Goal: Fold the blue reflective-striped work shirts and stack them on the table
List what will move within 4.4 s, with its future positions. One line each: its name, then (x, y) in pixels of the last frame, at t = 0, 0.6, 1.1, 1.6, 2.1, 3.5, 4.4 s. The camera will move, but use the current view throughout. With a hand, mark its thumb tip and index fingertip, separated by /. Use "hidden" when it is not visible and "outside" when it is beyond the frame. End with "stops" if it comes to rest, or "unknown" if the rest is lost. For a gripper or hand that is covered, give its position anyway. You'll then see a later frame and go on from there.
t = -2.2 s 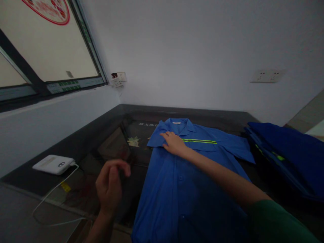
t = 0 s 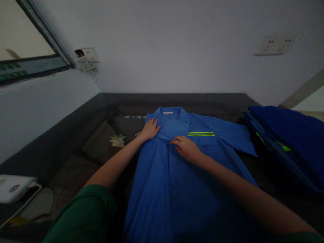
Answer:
blue work shirt with reflective stripes: (181, 164) (182, 169) (183, 174) (183, 174) (182, 170) stops
left hand: (160, 126)/(158, 120) (158, 133)/(154, 126) (157, 131)/(153, 125) (157, 132)/(154, 126) (157, 135)/(161, 133) (164, 142)/(166, 142) (167, 155)/(169, 143)
right hand: (176, 148)/(169, 144) (162, 161)/(167, 165) (163, 155)/(167, 160) (161, 166)/(170, 170) (169, 143)/(163, 142) (171, 149)/(167, 146) (177, 161)/(171, 153)

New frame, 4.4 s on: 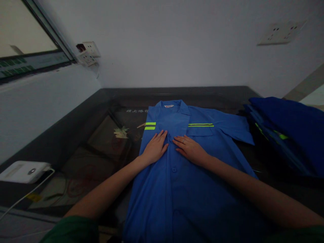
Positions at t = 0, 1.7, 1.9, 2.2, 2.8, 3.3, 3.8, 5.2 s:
blue work shirt with reflective stripes: (182, 158) (183, 164) (184, 167) (184, 168) (185, 166) (186, 165) (185, 168) (184, 189)
left hand: (167, 145)/(169, 133) outside/(135, 231) outside outside outside outside outside outside
right hand: (177, 150)/(171, 142) (160, 132)/(165, 129) (162, 139)/(166, 133) (163, 138)/(166, 134) (163, 138)/(165, 134) (163, 138)/(166, 134) (163, 138)/(165, 134) (161, 240)/(166, 229)

